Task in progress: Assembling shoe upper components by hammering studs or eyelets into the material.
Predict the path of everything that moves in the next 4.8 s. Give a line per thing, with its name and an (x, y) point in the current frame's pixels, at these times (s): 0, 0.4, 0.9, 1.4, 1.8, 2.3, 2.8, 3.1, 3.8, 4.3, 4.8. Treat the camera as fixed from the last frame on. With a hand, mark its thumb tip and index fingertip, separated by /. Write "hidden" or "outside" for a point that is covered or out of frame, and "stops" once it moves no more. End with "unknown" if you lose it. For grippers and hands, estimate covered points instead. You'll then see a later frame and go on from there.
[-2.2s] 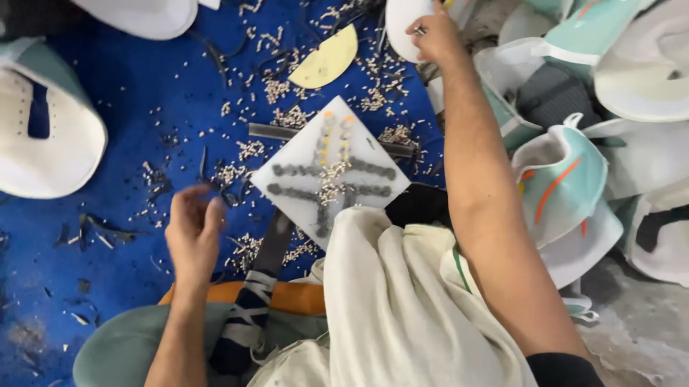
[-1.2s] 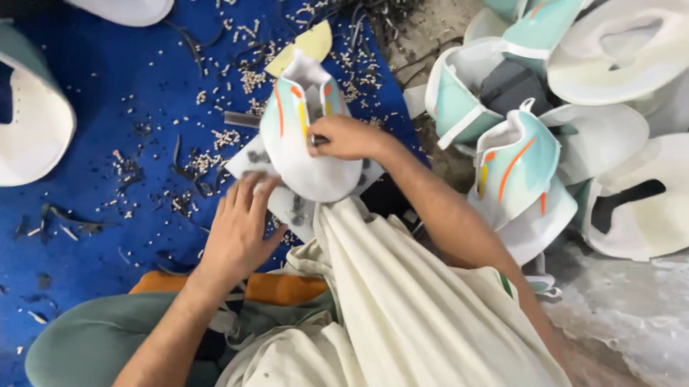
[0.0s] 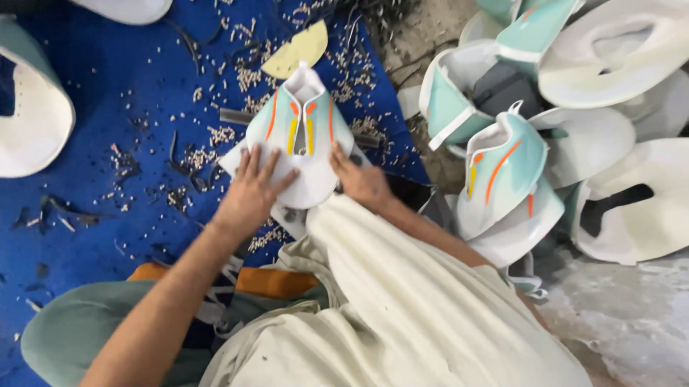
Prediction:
flat metal bar with cloth-wrapped handle: (221, 296) (221, 296) (221, 296) (221, 296) (221, 296) (240, 243) (224, 194) (281, 190) (293, 180) (189, 273) (203, 231)
slim metal hole punch: (364, 125) (368, 145) (372, 144) (383, 148) (339, 116) (324, 133) (319, 140) (318, 137) (323, 121) (327, 109) (327, 102)
left hand: (269, 192)/(297, 171) (275, 183)/(271, 164) (267, 154)/(249, 121) (267, 158)/(251, 137) (252, 170)/(231, 131) (246, 268)/(221, 234) (266, 256)/(203, 199) (287, 222)/(266, 207) (296, 221)/(276, 203) (283, 220)/(254, 202) (294, 195)/(267, 177)
right hand: (346, 178)/(332, 152) (363, 143)/(358, 133) (374, 151)/(373, 135) (382, 148)/(379, 140) (331, 123)/(330, 117) (314, 138)/(313, 135) (315, 144)/(306, 133) (326, 145)/(314, 132) (317, 140)/(310, 128) (317, 116)/(318, 119) (317, 102)/(317, 106)

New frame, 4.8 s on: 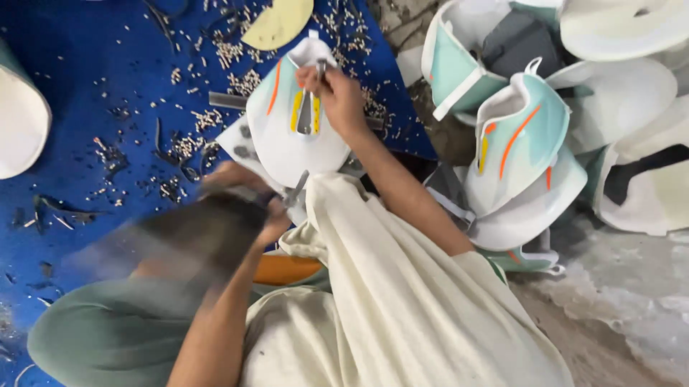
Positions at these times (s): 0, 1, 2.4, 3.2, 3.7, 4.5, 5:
flat metal bar with cloth-wrapped handle: (188, 236) (221, 141) (207, 157) (147, 276) (146, 262) (265, 139) (262, 121)
slim metal hole punch: (320, 75) (338, 55) (294, 98) (299, 78) (301, 65) (292, 67) (292, 61)
left hand: (289, 185)/(258, 167) (268, 197)/(241, 185) (257, 219)/(228, 208) (272, 235)/(218, 216) (274, 217)/(230, 196) (282, 177)/(256, 168) (277, 163)/(249, 152)
right hand: (309, 77)/(310, 81) (334, 46)/(325, 51) (282, 97)/(280, 101) (290, 79)/(290, 80) (296, 63)/(292, 65) (292, 68)/(287, 59) (289, 67)/(293, 52)

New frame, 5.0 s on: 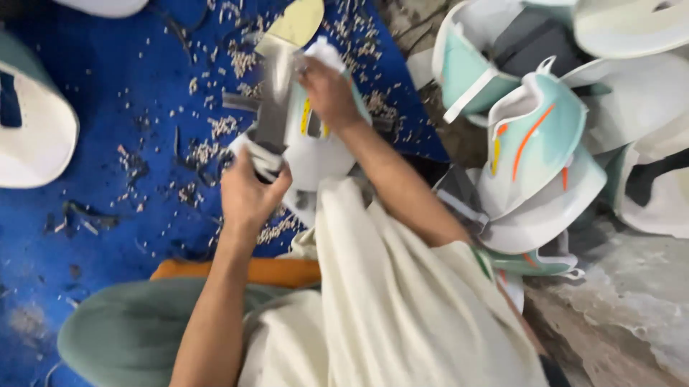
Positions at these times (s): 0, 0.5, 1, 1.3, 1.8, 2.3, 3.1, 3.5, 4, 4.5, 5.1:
flat metal bar with cloth-wrapped handle: (269, 129) (254, 265) (254, 265) (254, 265) (254, 265) (254, 265) (254, 265) (254, 265) (248, 243) (186, 219) (241, 184)
slim metal hole punch: (300, 69) (361, 91) (458, 127) (332, 205) (573, 129) (365, 165) hidden hidden (321, 110) (315, 124) (329, 101)
white and mint shoe upper with orange stripes: (312, 120) (312, 120) outside outside stops
white and mint shoe upper with orange stripes: hidden hidden (298, 47) (212, 117) (214, 109) (302, 121) (315, 110) (307, 126) stops
mint and white shoe upper with white heel strip: (469, 67) (472, 55) (386, 77) (302, 122) (686, 115) (650, 152) stops
left hand: (287, 168)/(259, 158) (249, 212)/(217, 186) (172, 61)/(152, 42) (178, 160)/(206, 129) (173, 145)/(175, 130) (281, 156)/(242, 122) (276, 163)/(293, 149) (302, 203)/(310, 176) (261, 275)/(235, 234) (260, 271)/(189, 228) (281, 237)/(250, 224)
right hand: (298, 75)/(301, 60) (470, 58)/(489, 38) (424, 137)/(433, 120) (330, 213)/(321, 197) (635, 141)/(629, 130) (338, 182)/(332, 127) (356, 119)/(342, 90) (356, 138)/(346, 118) (313, 118)/(310, 113) (311, 133)/(298, 118) (325, 96)/(321, 96)

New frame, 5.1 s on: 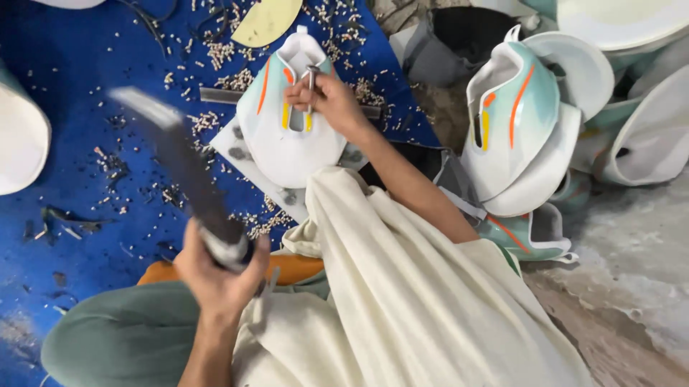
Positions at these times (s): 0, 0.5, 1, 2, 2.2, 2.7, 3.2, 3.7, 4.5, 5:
flat metal bar with cloth-wrapped handle: (194, 188) (263, 172) (272, 160) (143, 309) (266, 146) (144, 303) (181, 183) (247, 169) (152, 160) (171, 154)
slim metal hole punch: (311, 88) (314, 95) (313, 82) (310, 53) (315, 60) (313, 57) (281, 92) (283, 83) (285, 67) (287, 55)
left hand: (263, 235)/(229, 223) (283, 211)/(259, 203) (286, 203)/(257, 187) (274, 205)/(228, 187) (283, 190)/(253, 169) (277, 194)/(236, 176) (250, 231)/(214, 223) (269, 210)/(242, 195) (249, 221)/(211, 206) (246, 211)/(215, 198)
right hand: (306, 82)/(302, 83) (304, 98)/(300, 98) (298, 96)/(297, 89) (298, 61)/(300, 61) (305, 59)/(302, 60) (303, 60)/(299, 56) (277, 85)/(276, 90) (278, 118)/(271, 109) (280, 60)/(273, 63) (281, 51)/(277, 57)

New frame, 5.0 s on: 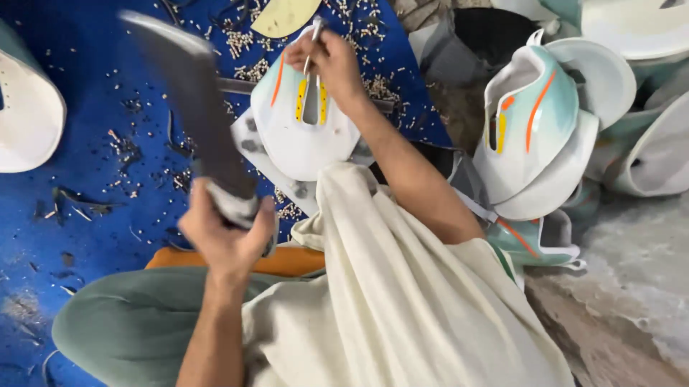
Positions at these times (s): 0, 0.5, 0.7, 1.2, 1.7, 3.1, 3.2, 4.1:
flat metal bar with cloth-wrapped handle: (207, 134) (226, 128) (114, 284) (180, 193) (233, 206) (250, 219) stops
slim metal hole punch: (311, 46) (314, 40) (305, 45) (308, 31) (338, 60) (370, 0) outside (340, 138)
dark grey shoe upper: (474, 45) (474, 45) (474, 45) (474, 45) (474, 45) (327, 10) outside (310, 100)
left hand: (268, 196)/(238, 181) (270, 189)/(241, 173) (269, 212)/(227, 186) (246, 199)/(198, 182) (252, 235)/(215, 220) (299, 3)/outside outside (299, 187)/(312, 157)
right hand: (306, 42)/(301, 48) (307, 33)/(302, 40) (292, 50)/(293, 51) (299, 28)/(297, 31) (352, 40)/(340, 43) (352, 32)/outside (356, 12)/outside (347, 137)/(337, 127)

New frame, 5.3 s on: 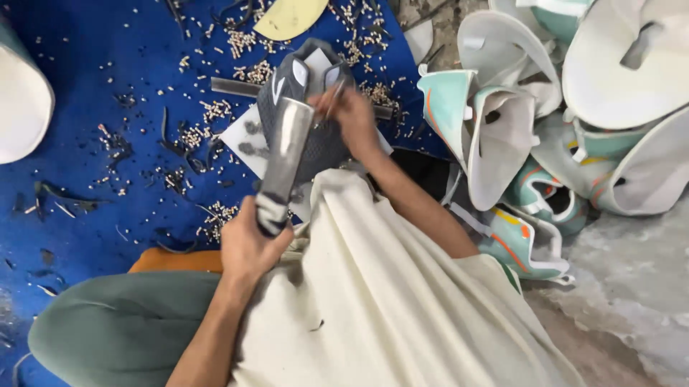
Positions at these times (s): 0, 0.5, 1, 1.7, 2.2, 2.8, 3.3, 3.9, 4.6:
flat metal bar with cloth-wrapped handle: (279, 177) (216, 228) (227, 217) (281, 146) (275, 140) (142, 329) (157, 281) (256, 149) (161, 128)
slim metal hole punch: (332, 104) (314, 106) (322, 82) (344, 52) (334, 57) (288, 100) (294, 89) (300, 67) (306, 42)
left hand: (290, 218)/(268, 203) (283, 216)/(258, 209) (293, 211)/(262, 194) (291, 197)/(263, 181) (287, 186)/(260, 173) (262, 235)/(220, 204) (262, 217)/(232, 210) (272, 190)/(244, 170) (248, 198)/(203, 181)
right hand: (326, 96)/(319, 93) (314, 106)/(308, 101) (317, 90)/(313, 87) (333, 53)/(326, 47) (330, 48)/(322, 51) (281, 106)/(279, 103) (286, 93)/(283, 91) (288, 80)/(286, 71) (300, 32)/(296, 37)

